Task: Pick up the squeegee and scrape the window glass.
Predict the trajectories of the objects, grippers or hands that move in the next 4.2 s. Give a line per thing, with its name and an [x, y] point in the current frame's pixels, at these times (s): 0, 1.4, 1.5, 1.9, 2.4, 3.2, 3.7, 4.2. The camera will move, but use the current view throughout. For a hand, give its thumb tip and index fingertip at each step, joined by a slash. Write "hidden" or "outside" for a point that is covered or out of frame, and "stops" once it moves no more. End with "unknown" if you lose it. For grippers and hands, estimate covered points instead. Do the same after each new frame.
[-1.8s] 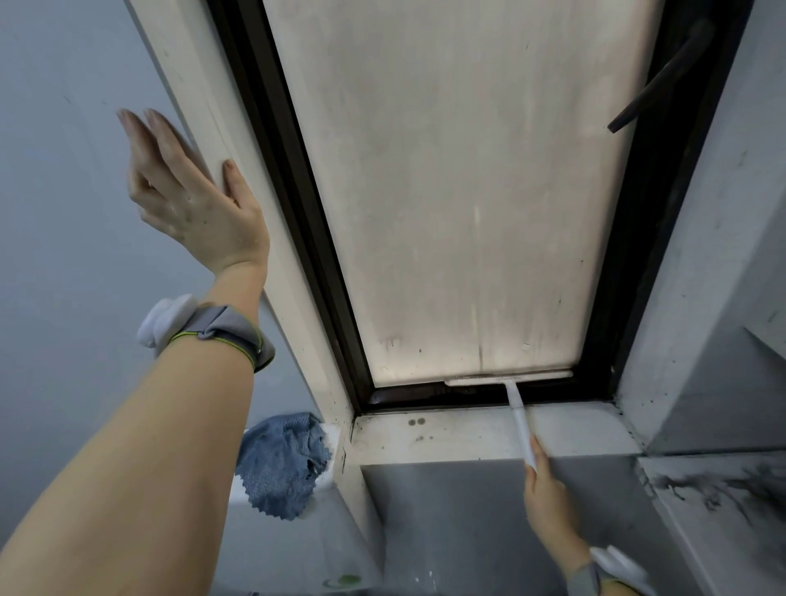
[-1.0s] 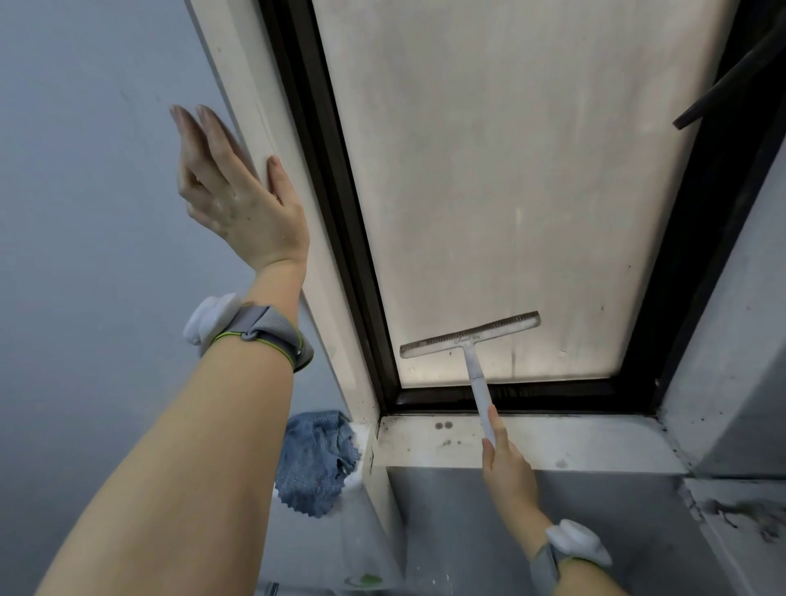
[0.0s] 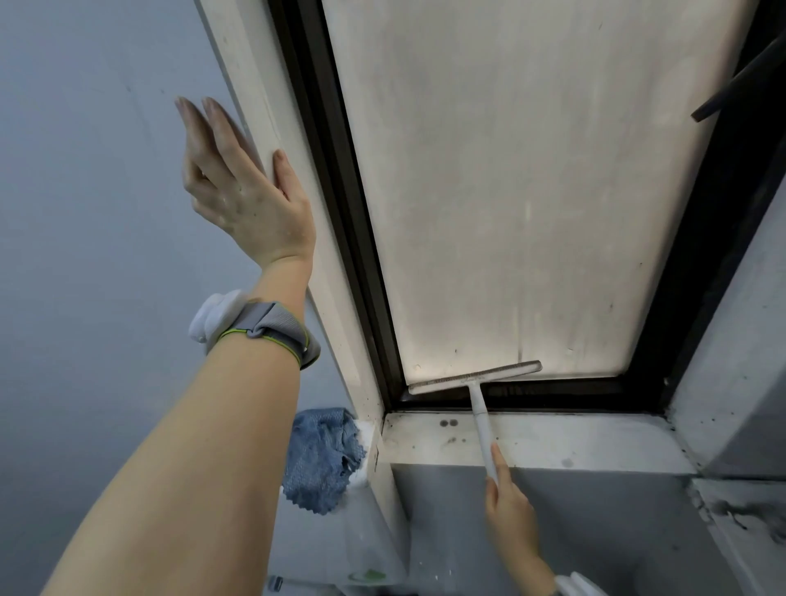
white squeegee: [481, 415] [512, 415] [512, 417] [513, 420] [508, 407] [500, 400] [500, 418] [557, 383]
right hand: [489, 479]/[497, 443] [519, 478]/[530, 447] [520, 478]/[530, 446] [520, 479]/[530, 447] [515, 469]/[522, 432] [503, 462]/[514, 424] [508, 481]/[516, 443] [561, 445]/[569, 407]

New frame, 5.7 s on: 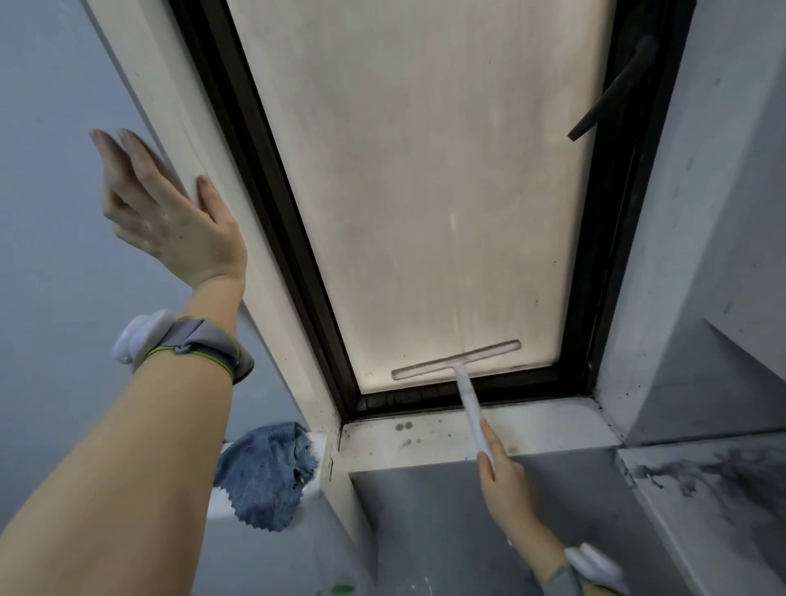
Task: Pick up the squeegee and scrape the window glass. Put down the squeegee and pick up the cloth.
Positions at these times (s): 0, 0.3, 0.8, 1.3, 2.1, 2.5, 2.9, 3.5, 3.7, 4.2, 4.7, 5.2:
white squeegee: [468, 397] [447, 393] [450, 407] [475, 393] [489, 401] [488, 421] [510, 430] [751, 562] [735, 537] [747, 532] stops
blue cloth with zigzag edges: [267, 473] [267, 473] [267, 473] [267, 473] [267, 473] [267, 473] [267, 473] [267, 473] [267, 473] [267, 473] [272, 462] [382, 534]
left hand: [197, 180]/[118, 141] [195, 179]/[115, 142] [197, 178]/[119, 143] [197, 178]/[117, 140] [196, 179]/[117, 141] [199, 177]/[121, 142] [273, 318]/[231, 285] [617, 483]/[623, 493] [669, 482]/[672, 493] [538, 471]/[544, 477] [302, 476]/[270, 445] [373, 471]/[388, 476]
right hand: [479, 456]/[481, 417] [453, 448]/[460, 411] [459, 465]/[466, 429] [482, 449]/[487, 415] [497, 461]/[502, 428] [501, 472]/[501, 439] [536, 496]/[531, 454] outside outside [605, 495]/[596, 484] [346, 517]/[333, 508] [418, 490]/[412, 454]

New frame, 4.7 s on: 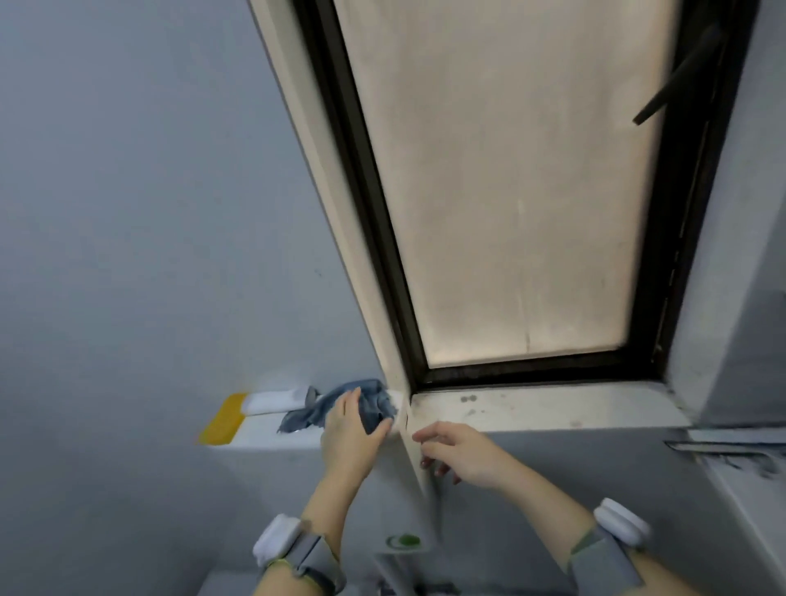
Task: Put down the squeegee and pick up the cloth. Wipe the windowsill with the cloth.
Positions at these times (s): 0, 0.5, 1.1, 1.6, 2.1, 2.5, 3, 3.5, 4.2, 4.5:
blue cloth with zigzag edges: [362, 403] [456, 454] [507, 487] [502, 486] [500, 521] [504, 373] [470, 398] [519, 387] [534, 385] [530, 391]
left hand: [386, 416]/[359, 391] [448, 408]/[461, 412] [462, 443]/[464, 447] [453, 439]/[454, 432] [461, 471]/[436, 452] [454, 388]/[459, 379] [473, 416]/[459, 396] [524, 407]/[523, 395] [529, 413]/[530, 391] [527, 430]/[529, 395]
right hand: [426, 442]/[415, 437] [487, 426]/[482, 398] [548, 410]/[538, 419] [581, 458]/[579, 454] [574, 512]/[561, 510] [556, 395]/[545, 383] [487, 411]/[480, 398] [542, 409]/[538, 392] [544, 406]/[546, 383] [550, 429]/[543, 398]

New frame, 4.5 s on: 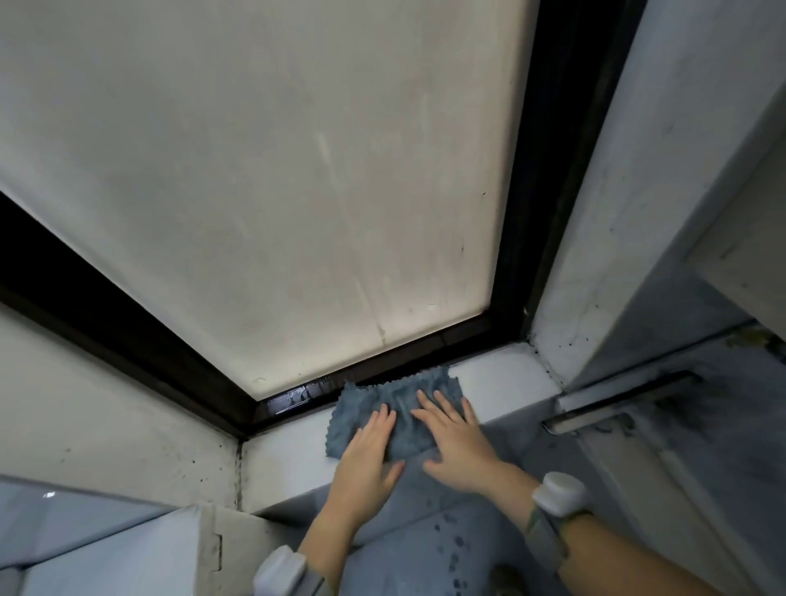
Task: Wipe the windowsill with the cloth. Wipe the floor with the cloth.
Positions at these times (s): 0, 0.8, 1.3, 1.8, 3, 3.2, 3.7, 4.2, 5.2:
blue cloth with zigzag edges: [397, 408] [343, 352] [359, 365] [399, 354] [316, 390] [360, 403] [439, 563] outside outside
left hand: [401, 456]/[396, 407] [327, 358]/[310, 359] [344, 373]/[333, 370] [381, 364]/[372, 363] [284, 394]/[278, 399] [329, 390]/[318, 409] [410, 527]/[397, 541] outside outside
right hand: [427, 448]/[413, 404] [366, 329]/[370, 350] [391, 337]/[389, 353] [433, 334]/[434, 338] [360, 367]/[366, 381] [399, 371]/[407, 393] [452, 534]/[473, 543] outside outside

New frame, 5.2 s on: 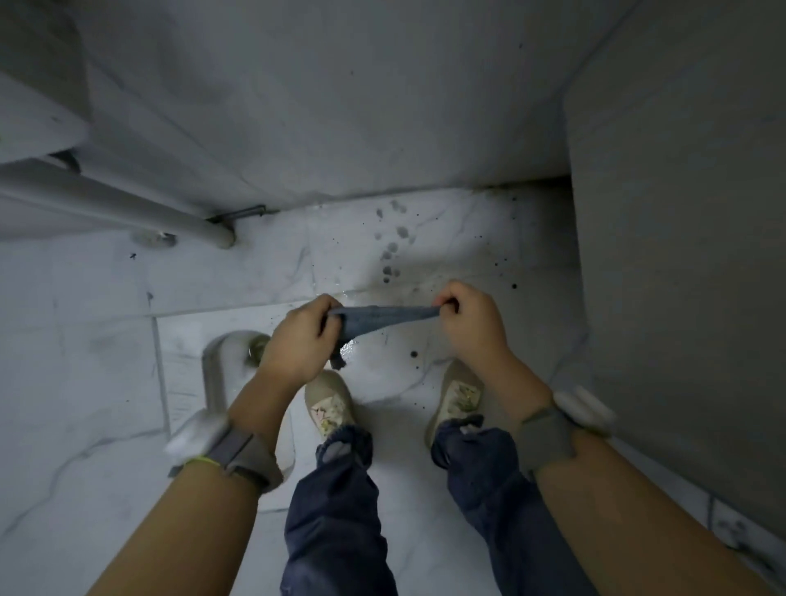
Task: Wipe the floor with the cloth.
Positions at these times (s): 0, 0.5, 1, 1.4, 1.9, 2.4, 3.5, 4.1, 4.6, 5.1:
blue cloth with zigzag edges: [378, 318] [394, 294] [394, 265] [391, 268] [402, 324] [408, 300] [485, 249] [434, 213] [357, 215] [372, 229]
left hand: [336, 313]/[343, 317] [361, 295]/[346, 294] [375, 261]/[370, 259] [373, 269]/[369, 268] [391, 340]/[402, 339] [393, 313]/[399, 314] [475, 274]/[481, 252] [419, 252]/[416, 224] [355, 246]/[350, 216] [374, 262]/[374, 234]
right hand: [450, 306]/[435, 308] [447, 289]/[428, 286] [438, 247]/[426, 251] [419, 258]/[415, 255] [438, 332]/[424, 334] [426, 303]/[423, 304] [491, 269]/[497, 256] [437, 242]/[439, 222] [360, 244]/[352, 224] [388, 257]/[378, 241]

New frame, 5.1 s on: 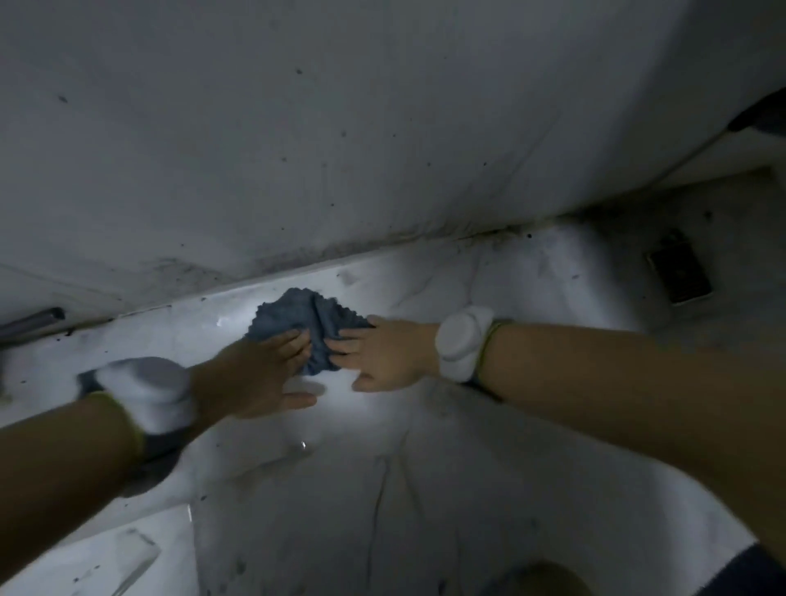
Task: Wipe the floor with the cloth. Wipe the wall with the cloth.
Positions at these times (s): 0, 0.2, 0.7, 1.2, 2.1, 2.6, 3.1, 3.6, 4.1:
blue cloth with zigzag edges: [307, 323] [402, 318] [555, 367] [297, 317] [271, 389] [213, 382] outside hidden hidden
left hand: [316, 395]/[314, 333] [431, 390]/[409, 334] [540, 429]/[539, 377] [275, 400]/[261, 340] [224, 455]/[246, 429] [96, 419]/[140, 391] outside unknown
right hand: [347, 374]/[323, 346] [447, 370]/[429, 337] [569, 404]/[576, 374] [346, 374]/[318, 329] [315, 433]/[295, 413] [299, 336]/[292, 336] outside unknown

